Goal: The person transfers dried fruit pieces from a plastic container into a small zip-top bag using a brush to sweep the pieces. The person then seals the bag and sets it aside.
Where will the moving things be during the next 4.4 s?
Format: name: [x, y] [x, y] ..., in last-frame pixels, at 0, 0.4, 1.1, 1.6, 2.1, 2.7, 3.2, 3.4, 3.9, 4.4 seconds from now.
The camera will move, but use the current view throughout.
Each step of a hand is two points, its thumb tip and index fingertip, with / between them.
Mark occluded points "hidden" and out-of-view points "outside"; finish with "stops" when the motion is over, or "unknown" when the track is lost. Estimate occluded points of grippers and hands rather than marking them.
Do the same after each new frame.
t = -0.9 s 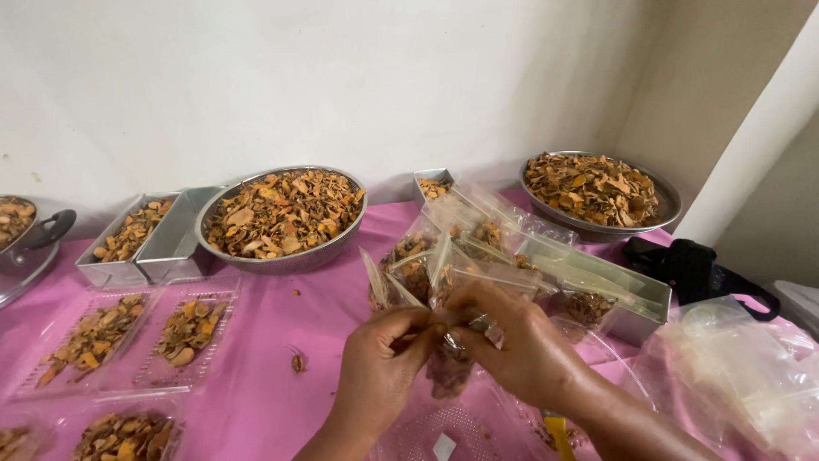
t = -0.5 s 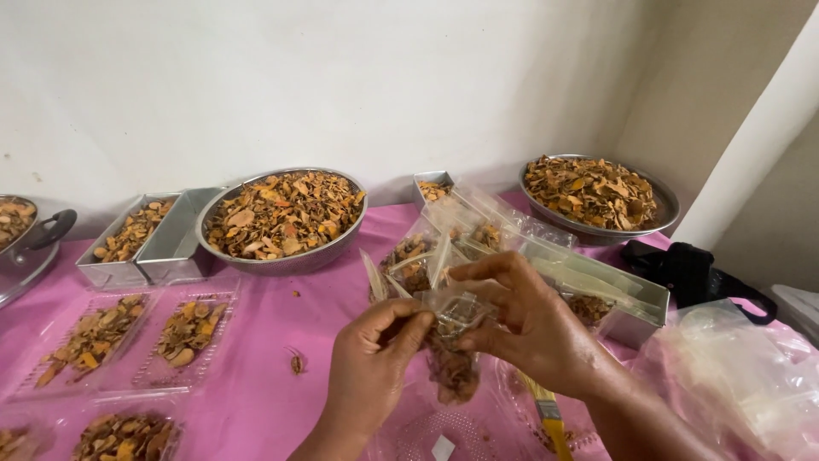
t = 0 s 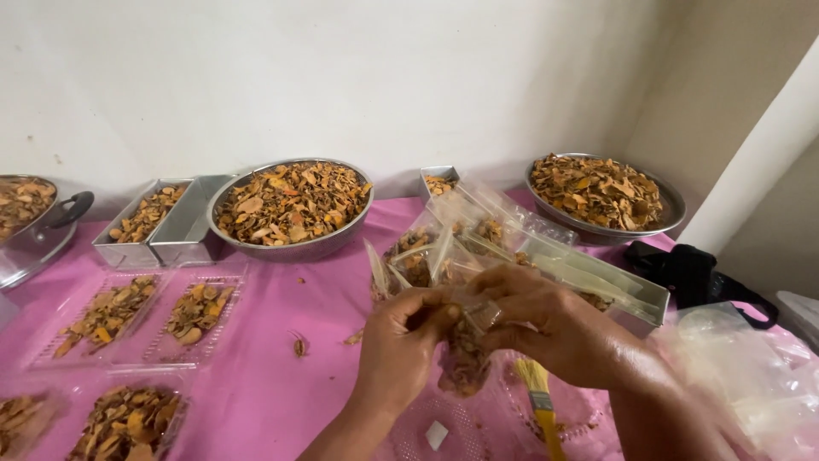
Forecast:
small zip-top bag of dried fruit: [466, 346] [497, 395] outside outside outside outside outside outside outside outside
left hand: [456, 311]/[464, 297] [475, 355]/[472, 362] outside outside outside outside outside outside outside outside
right hand: [482, 339]/[480, 341] [537, 385]/[535, 374] outside outside outside outside outside outside outside outside

